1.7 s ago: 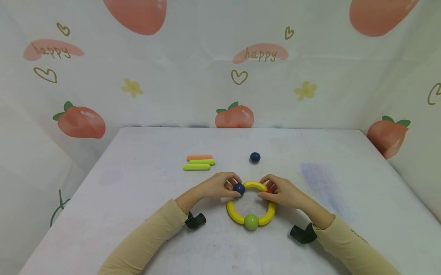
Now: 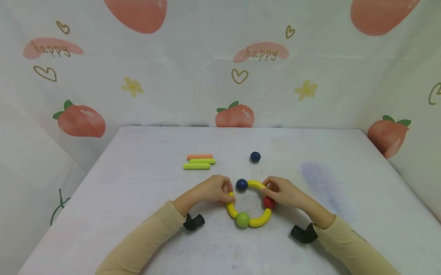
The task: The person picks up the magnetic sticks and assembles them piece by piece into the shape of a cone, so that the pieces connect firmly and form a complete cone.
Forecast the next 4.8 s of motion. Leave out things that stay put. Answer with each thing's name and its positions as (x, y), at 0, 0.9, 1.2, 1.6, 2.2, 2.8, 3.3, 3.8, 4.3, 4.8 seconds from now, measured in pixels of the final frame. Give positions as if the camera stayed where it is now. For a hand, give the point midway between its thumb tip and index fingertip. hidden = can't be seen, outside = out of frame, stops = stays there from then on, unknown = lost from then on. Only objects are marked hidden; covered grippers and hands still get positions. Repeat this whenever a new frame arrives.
yellow magnetic ring with three balls: (249, 204) (249, 202) (247, 199) (241, 191) (242, 187) stops
left hand: (231, 199) (233, 193) (232, 190) (228, 181) (229, 181) (228, 186) (227, 184) (227, 182) (209, 166) (197, 166)
right hand: (260, 191) (259, 191) (257, 190) (253, 188) (254, 185) stops

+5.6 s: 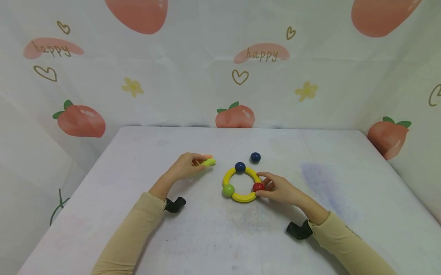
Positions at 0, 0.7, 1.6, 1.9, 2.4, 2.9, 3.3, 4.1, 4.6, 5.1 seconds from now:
lime green magnetic stick: (203, 165) (231, 154) (241, 156) (240, 157) (240, 156) (240, 156) (240, 156) (240, 156) (242, 157) (250, 157)
lime green magnetic stick: (201, 162) (201, 162) (201, 162) (201, 162) (201, 162) (201, 162) (201, 162) (204, 167) (210, 163) (216, 168)
left hand: (204, 165) (229, 153) (239, 154) (239, 155) (236, 159) (217, 156) (204, 158) (198, 168) (206, 166) (215, 169)
right hand: (254, 186) (254, 186) (254, 185) (254, 186) (254, 186) (254, 185) (254, 187) (256, 191) (258, 193) (256, 199)

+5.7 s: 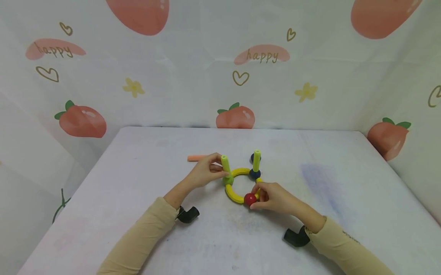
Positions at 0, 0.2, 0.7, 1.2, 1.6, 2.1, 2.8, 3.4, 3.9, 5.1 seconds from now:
lime green magnetic stick: (256, 161) (256, 161) (256, 161) (256, 161) (259, 162) (264, 164) (266, 167) (266, 172) stops
lime green magnetic stick: (226, 167) (228, 168) (228, 168) (228, 168) (229, 167) (234, 162) (235, 161) stops
peach magnetic stick: (196, 158) (196, 158) (196, 158) (196, 158) (196, 158) (196, 158) (196, 158) (202, 159) (203, 155) (234, 181)
left hand: (225, 171) (227, 171) (227, 172) (227, 172) (225, 172) (214, 164) (196, 153) (195, 160) (197, 158) (233, 188)
right hand: (251, 204) (251, 203) (259, 195) (258, 190) (259, 191) (260, 193) (268, 190) (264, 186) stops

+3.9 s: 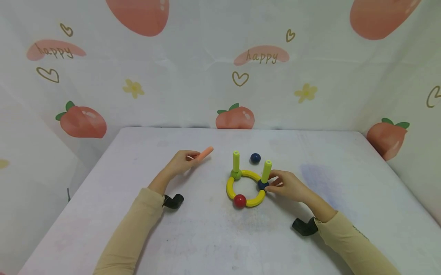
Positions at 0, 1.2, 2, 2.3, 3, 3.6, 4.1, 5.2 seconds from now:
yellow magnetic ring with three balls: (246, 189) (244, 187) (244, 187) (244, 188) (239, 187) (234, 190) (225, 188) (220, 186)
lime green magnetic stick: (266, 172) (264, 173) (264, 174) (264, 174) (260, 170) (252, 169) (240, 166) (234, 163)
lime green magnetic stick: (236, 162) (236, 159) (236, 159) (236, 159) (229, 160) (221, 165) (209, 165) (204, 165)
peach magnetic stick: (203, 155) (234, 182) (236, 186) (235, 186) (234, 186) (232, 193) (224, 192) (219, 190)
left hand: (197, 158) (233, 188) (234, 192) (230, 185) (227, 171) (221, 178) (210, 179) (205, 178)
right hand: (264, 186) (261, 188) (261, 188) (261, 188) (257, 185) (251, 183) (255, 175) (252, 159)

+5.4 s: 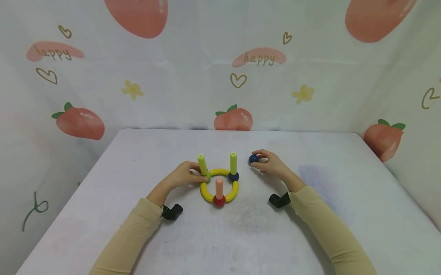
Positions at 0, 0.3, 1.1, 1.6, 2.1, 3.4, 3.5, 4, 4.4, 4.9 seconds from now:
yellow magnetic ring with three balls: (220, 186) (219, 187) (229, 186) (239, 187) stops
lime green magnetic stick: (234, 163) (233, 164) (244, 164) (253, 163) (254, 165) (250, 167) stops
lime green magnetic stick: (203, 165) (203, 165) (214, 166) (224, 167) (225, 167) (235, 166) stops
peach magnetic stick: (219, 189) (219, 189) (232, 189) (244, 189) (245, 189) (245, 189) (245, 189) (245, 188) (245, 186) (244, 184)
dark blue magnetic ball: (254, 160) (254, 161) (260, 153) (261, 146) (255, 150) (245, 154) (244, 155) (244, 156) (244, 156) (244, 159)
left hand: (204, 179) (204, 178) (214, 179) (223, 179) (224, 179) (230, 173) stops
right hand: (251, 160) (252, 160) (258, 152) (258, 146) (254, 150) (242, 155) (241, 155) (242, 164) stops

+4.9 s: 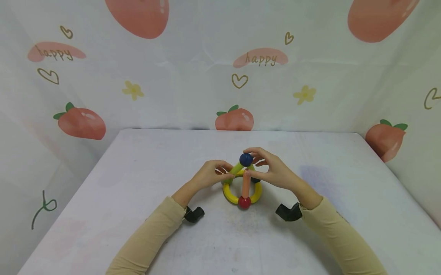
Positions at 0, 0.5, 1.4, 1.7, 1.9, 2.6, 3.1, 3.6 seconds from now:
yellow magnetic ring with three balls: (243, 188) (242, 188) (245, 177) (243, 173) (242, 172) (241, 169) (240, 167) (241, 165)
lime green magnetic stick: (252, 169) (246, 165) (238, 158) (236, 157) stops
lime green magnetic stick: (237, 169) (236, 171) (240, 168) (243, 168) (245, 166) (247, 162) (249, 158) (248, 156)
peach magnetic stick: (246, 184) (246, 184) (254, 166) (252, 160) (252, 157) hidden hidden hidden
dark blue magnetic ball: (246, 160) (247, 163) (247, 151) (246, 149) (245, 147) (243, 144) (243, 140) (242, 139)
left hand: (232, 175) (232, 176) (233, 177) (238, 180) (241, 179) (232, 167) (225, 168) (226, 168)
right hand: (244, 164) (244, 166) (250, 152) (249, 152) (248, 151) (244, 151) (244, 147) (244, 146)

